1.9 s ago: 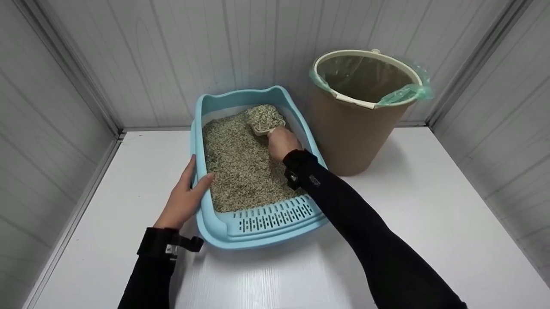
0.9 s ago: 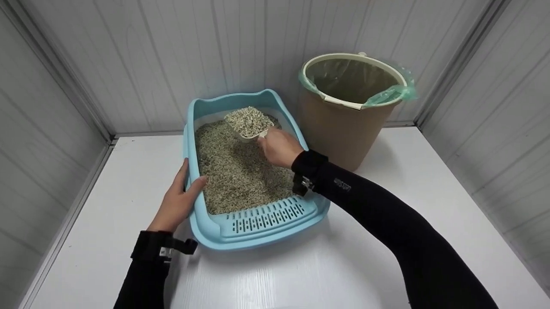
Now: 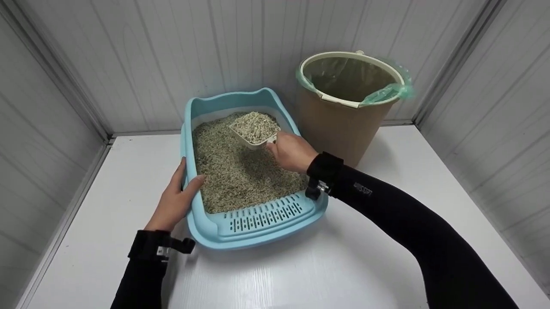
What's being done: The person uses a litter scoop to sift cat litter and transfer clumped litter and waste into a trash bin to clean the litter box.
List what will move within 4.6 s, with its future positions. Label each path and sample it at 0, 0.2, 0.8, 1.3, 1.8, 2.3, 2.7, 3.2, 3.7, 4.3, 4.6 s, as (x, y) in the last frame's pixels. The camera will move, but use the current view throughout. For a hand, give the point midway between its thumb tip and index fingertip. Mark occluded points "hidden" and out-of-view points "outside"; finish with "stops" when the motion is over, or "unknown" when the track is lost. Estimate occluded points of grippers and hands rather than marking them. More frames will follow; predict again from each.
beige slotted litter scoop: (256, 130) (255, 130) (258, 131) (256, 136) (260, 131) (258, 133) (259, 128) (264, 125) stops
right hand: (270, 146) (271, 147) (273, 148) (273, 148) (274, 147) (274, 145) (275, 141) (277, 141) stops

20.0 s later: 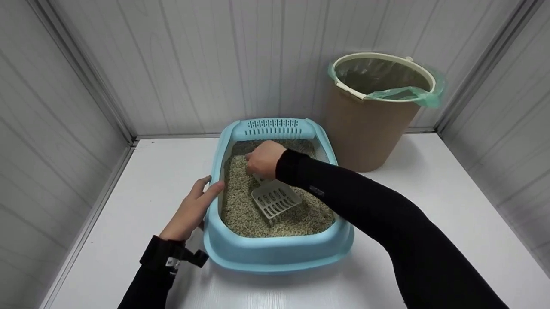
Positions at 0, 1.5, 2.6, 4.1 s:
beige slotted litter scoop: (274, 197) (260, 151) (255, 147) hidden
right hand: (255, 171) (276, 158) (258, 162) unknown

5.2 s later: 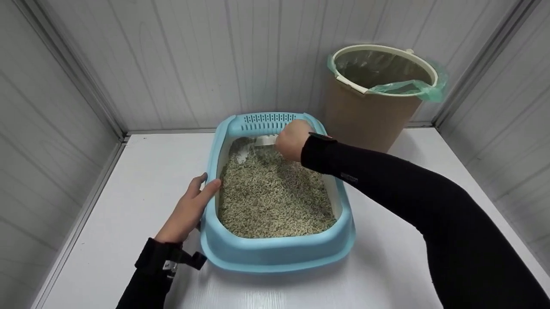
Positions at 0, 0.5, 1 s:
beige slotted litter scoop: (265, 142) (275, 141) (289, 155)
right hand: (284, 145) (288, 153) (302, 152)

